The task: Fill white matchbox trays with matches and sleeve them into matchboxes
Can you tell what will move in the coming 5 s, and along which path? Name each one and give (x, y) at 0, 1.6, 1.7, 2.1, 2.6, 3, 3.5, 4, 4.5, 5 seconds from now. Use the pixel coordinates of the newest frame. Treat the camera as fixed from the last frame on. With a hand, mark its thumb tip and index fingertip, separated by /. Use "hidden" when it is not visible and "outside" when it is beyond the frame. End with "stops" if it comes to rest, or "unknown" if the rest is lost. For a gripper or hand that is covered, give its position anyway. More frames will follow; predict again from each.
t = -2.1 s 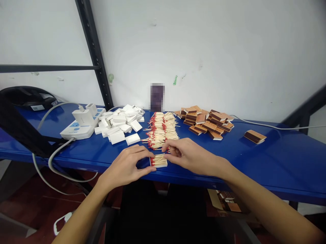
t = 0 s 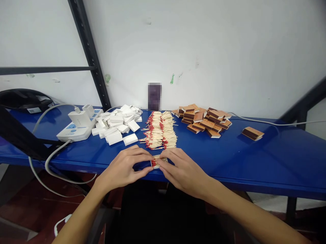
brown matchbox sleeve: (213, 134) (213, 134) (213, 134) (213, 134) (212, 131) (213, 140) (176, 161) (174, 161) (173, 160) (166, 162)
left hand: (153, 168)/(157, 162) (150, 166)/(154, 158) (151, 166)/(154, 158) (151, 165)/(154, 157) (150, 165)/(153, 158) (151, 165)/(154, 157) (149, 166)/(153, 150) (149, 166)/(153, 154) stops
right hand: (163, 168)/(155, 165) (248, 134)/(250, 130) unknown

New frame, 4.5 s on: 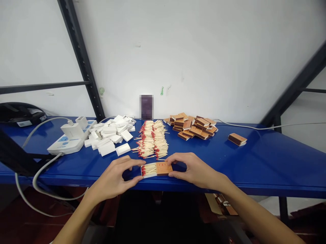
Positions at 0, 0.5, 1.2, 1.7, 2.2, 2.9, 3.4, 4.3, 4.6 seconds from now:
brown matchbox sleeve: (164, 168) (157, 171) (147, 176) (147, 181) (242, 129) (240, 133) (239, 135) stops
white matchbox tray: (123, 149) (123, 149) (123, 149) (123, 149) (123, 149) (123, 149) (123, 148) (138, 167) (138, 167)
brown matchbox sleeve: hidden hidden hidden hidden hidden hidden hidden (200, 130) (191, 143)
left hand: (140, 176)/(145, 164) (141, 177)/(145, 165) (143, 182)/(137, 180) (143, 186)/(137, 176) (142, 166)/(139, 165) (139, 164)/(136, 163) (125, 153)/(124, 142) (142, 175)/(145, 168) (128, 163)/(140, 157)
right hand: (170, 174)/(168, 167) (162, 179)/(159, 171) (154, 183)/(147, 176) (153, 191)/(148, 181) (241, 131)/(242, 129) (237, 137)/(239, 132) (238, 138)/(242, 135) (199, 133)/(196, 131) (195, 147)/(189, 143)

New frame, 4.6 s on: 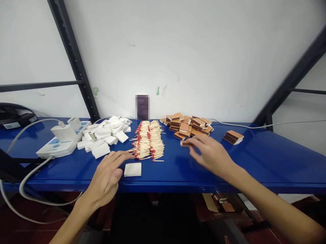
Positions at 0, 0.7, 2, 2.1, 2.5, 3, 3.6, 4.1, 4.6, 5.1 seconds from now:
white matchbox tray: (133, 169) (135, 171) (151, 179) (150, 179) (147, 175) stops
left hand: (122, 167)/(135, 159) (134, 174)/(136, 166) (145, 178)/(151, 171) (143, 173)/(149, 171) (143, 168)/(145, 171) (147, 183)/(148, 166) (148, 185)/(151, 164) (148, 184)/(151, 164) (142, 173)/(144, 160) (146, 177)/(145, 160)
right hand: (190, 147)/(185, 143) (159, 160)/(159, 158) (160, 163)/(159, 165) (159, 164)/(158, 165) (160, 160)/(159, 163) (160, 162)/(160, 164) (161, 165)/(159, 166) (160, 166)/(157, 164) (160, 162)/(155, 162) (158, 164)/(156, 164)

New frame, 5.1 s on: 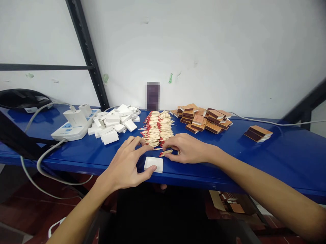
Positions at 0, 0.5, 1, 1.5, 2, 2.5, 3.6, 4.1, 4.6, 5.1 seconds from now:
bunch of red-tipped matches: (166, 154) (164, 155) (162, 153) (162, 153) (162, 153) (162, 153) (159, 154) (160, 156) (161, 153) (153, 162)
left hand: (154, 166)/(154, 149) (157, 172)/(156, 152) (160, 173)/(160, 149) (159, 175)/(159, 153) (159, 175)/(159, 150) (159, 174)/(155, 152) (157, 175)/(153, 165) (156, 178)/(154, 167) (156, 174)/(152, 165) (155, 170)/(154, 162)
right hand: (167, 155)/(165, 154) (169, 155)/(168, 156) (166, 152)/(164, 151) (173, 147)/(171, 150) (169, 148)/(170, 153) (164, 147)/(164, 150) (165, 156)/(165, 155) (166, 160)/(169, 160) (166, 158)/(166, 156) (157, 170)/(161, 164)

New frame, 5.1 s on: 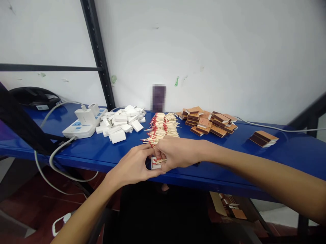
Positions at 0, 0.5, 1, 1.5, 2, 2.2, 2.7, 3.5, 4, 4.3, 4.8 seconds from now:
left hand: (161, 169)/(160, 161) (165, 170)/(158, 162) (164, 169)/(162, 157) (165, 170)/(164, 162) (165, 171)/(156, 162) (165, 172)/(157, 161) (163, 172)/(155, 162) (140, 142)/(142, 137) (148, 142)/(146, 141) stops
right hand: (164, 169)/(168, 164) (163, 163)/(164, 166) (173, 162)/(172, 164) (169, 161)/(169, 162) (167, 164)/(167, 166) (168, 164)/(165, 168) (181, 145)/(180, 144) (180, 148)/(181, 151) (176, 145)/(176, 147) (159, 143)/(157, 141) (149, 149)/(149, 148)

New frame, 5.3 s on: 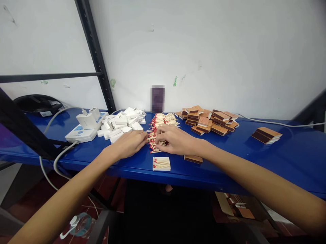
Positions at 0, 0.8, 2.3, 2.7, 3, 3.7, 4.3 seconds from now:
white matchbox tray: (161, 163) (161, 163) (161, 163) (161, 163) (161, 163) (163, 162) (178, 160)
bunch of red-tipped matches: (161, 163) (161, 163) (161, 163) (161, 163) (161, 163) (162, 162) (177, 160)
few red-tipped matches: hidden (143, 138) (162, 144) (141, 150) (143, 153) (142, 155) (144, 156)
left hand: (149, 140)/(145, 142) (140, 139)/(136, 143) (165, 145)/(158, 150) (140, 152)/(138, 155) (142, 153)/(141, 154) (138, 150)/(138, 150) (145, 163)/(143, 163)
right hand: (157, 146)/(159, 147) (158, 142)/(159, 145) (180, 148)/(182, 154) (165, 159)/(166, 163) (162, 153)/(161, 159) (166, 165)/(162, 167) (178, 156)/(173, 159)

